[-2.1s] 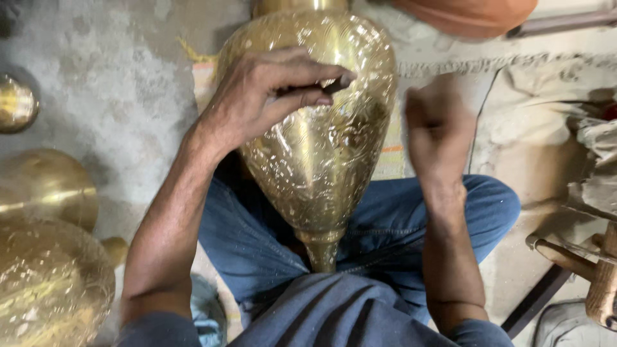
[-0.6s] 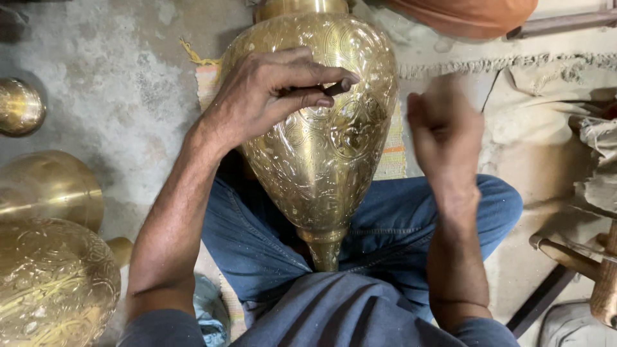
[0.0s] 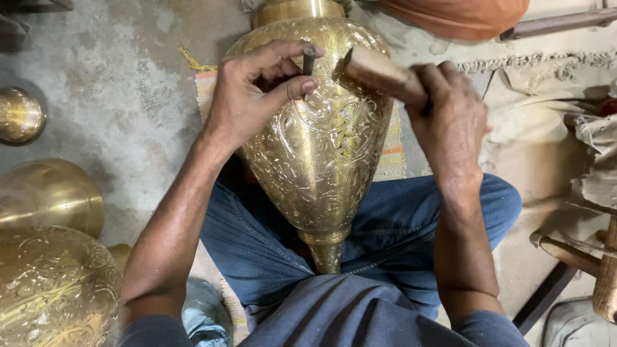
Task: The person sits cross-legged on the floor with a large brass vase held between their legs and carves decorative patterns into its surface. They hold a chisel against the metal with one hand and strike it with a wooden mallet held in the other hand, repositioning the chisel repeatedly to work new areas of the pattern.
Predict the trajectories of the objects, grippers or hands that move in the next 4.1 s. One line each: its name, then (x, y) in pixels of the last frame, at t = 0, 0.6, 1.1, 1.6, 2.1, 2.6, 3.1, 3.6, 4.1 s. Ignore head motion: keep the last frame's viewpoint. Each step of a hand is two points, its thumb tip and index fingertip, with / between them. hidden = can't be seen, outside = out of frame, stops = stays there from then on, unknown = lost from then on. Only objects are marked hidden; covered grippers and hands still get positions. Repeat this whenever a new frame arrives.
small dark metal chisel: (308, 66) (314, 75) (315, 74) (316, 73) (319, 72) (320, 72) (321, 73) (320, 76) (321, 79)
wooden block mallet: (388, 76) (508, 35) (384, 61) (376, 63) (376, 61) (380, 61) (382, 64) (375, 67) (374, 71)
left hand: (311, 87)/(311, 56) (312, 93)/(313, 64) (314, 94)/(317, 66) (315, 94)/(317, 61) (316, 93)/(318, 59) (315, 91)/(320, 58) (316, 92)/(324, 61) (316, 91)/(322, 59) (317, 96)/(327, 62)
right hand: (413, 98)/(419, 77) (438, 37)/(454, 29) (404, 72)/(421, 58) (402, 72)/(417, 60) (391, 73)/(410, 59) (402, 73)/(416, 65) (407, 76)/(419, 60) (409, 75)/(418, 64) (395, 86)/(411, 71)

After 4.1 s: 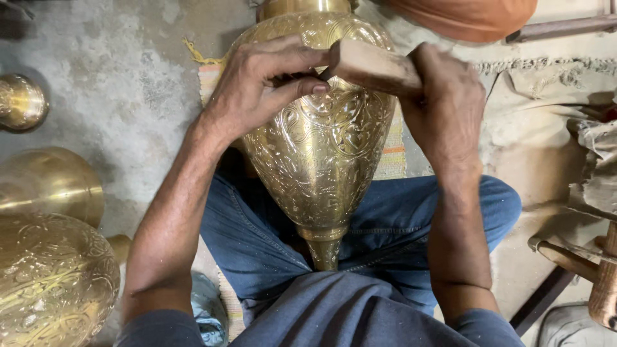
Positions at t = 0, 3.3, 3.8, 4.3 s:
small dark metal chisel: (326, 74) (314, 29) stops
wooden block mallet: (380, 68) outside outside outside
left hand: (321, 92)/(333, 58) (320, 43)/(310, 12) stops
right hand: (400, 84)/(417, 70) outside outside outside

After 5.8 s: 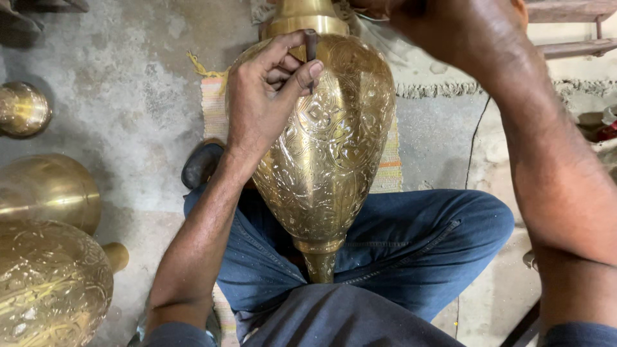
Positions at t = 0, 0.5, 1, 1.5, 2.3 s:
wooden block mallet: (378, 5) (376, 6) (380, 9) (353, 11) (345, 25)
left hand: (315, 66)/(307, 41) (315, 70)/(307, 40) (313, 71)/(305, 43) (313, 71)/(306, 55) (310, 74)/(300, 59)
right hand: (406, 11)/(414, 13) (410, 12)/(419, 15) (395, 17)/(408, 11) (400, 12)/(411, 11) (395, 18)/(409, 23)

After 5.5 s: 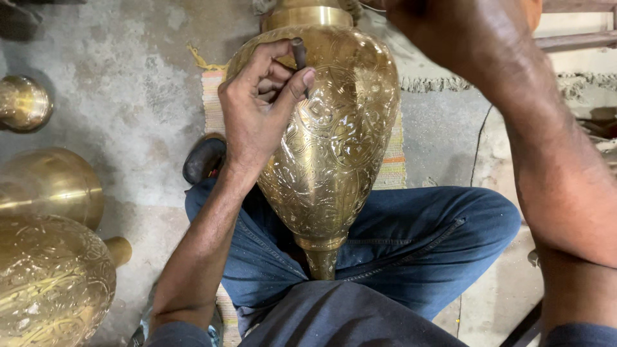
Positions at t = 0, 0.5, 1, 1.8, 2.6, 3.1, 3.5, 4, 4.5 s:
small dark metal chisel: (301, 62) (300, 63) (300, 64) (301, 67) (299, 68) (299, 69) (298, 70) (297, 71) (278, 60)
wooden block mallet: (390, 4) (395, 5) (401, 7) (344, 26) (335, 16) (394, 15) (335, 20) (380, 6) (364, 19)
left hand: (307, 75)/(294, 47) (306, 77)/(294, 53) (306, 78)/(294, 52) (307, 80)/(293, 56) (304, 81)/(293, 59) (303, 83)/(291, 59) (303, 85)/(291, 66) (302, 82)/(290, 60) (288, 68)/(275, 44)

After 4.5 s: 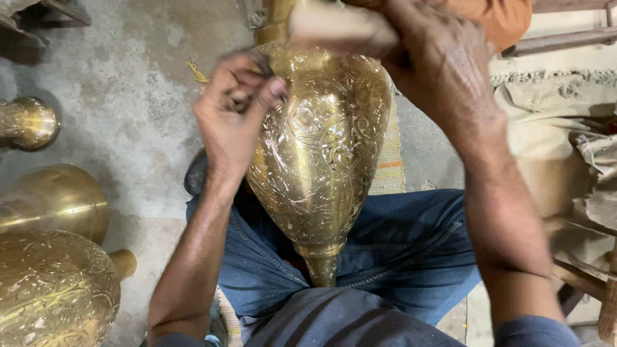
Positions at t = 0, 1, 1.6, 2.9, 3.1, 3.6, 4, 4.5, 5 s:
small dark metal chisel: (268, 73) (321, 55) (322, 53) (324, 67) (323, 65) (322, 66) stops
wooden block mallet: (349, 31) (419, 9) (367, 6) (363, 39) (363, 40) (363, 42) (406, 1) (368, 12) (354, 40)
left hand: (278, 81)/(264, 59) (320, 73)/(317, 45) (321, 74)/(316, 51) (325, 87)/(314, 72) (323, 84)/(316, 67) (323, 84)/(315, 69) (321, 84)/(314, 61) (320, 86)/(308, 71) (318, 86)/(310, 70)
right hand: (384, 44)/(397, 28) (411, 26)/(415, 14) (402, 33)/outside (399, 46)/(399, 20) (395, 53)/(399, 38) (401, 48)/(401, 33) (381, 45)/(390, 19) (393, 50)/(396, 34) (389, 49)/(388, 13)

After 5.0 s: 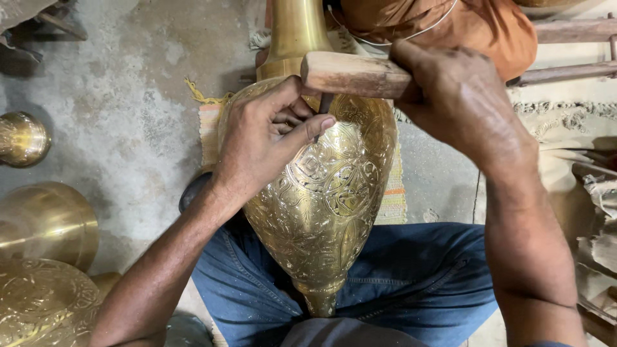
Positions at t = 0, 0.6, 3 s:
small dark metal chisel: (325, 106) (325, 106) (291, 109)
wooden block mallet: (362, 76) (374, 46) hidden
left hand: (324, 124)/(316, 107) (324, 127)/(317, 107) (303, 121)/(284, 102)

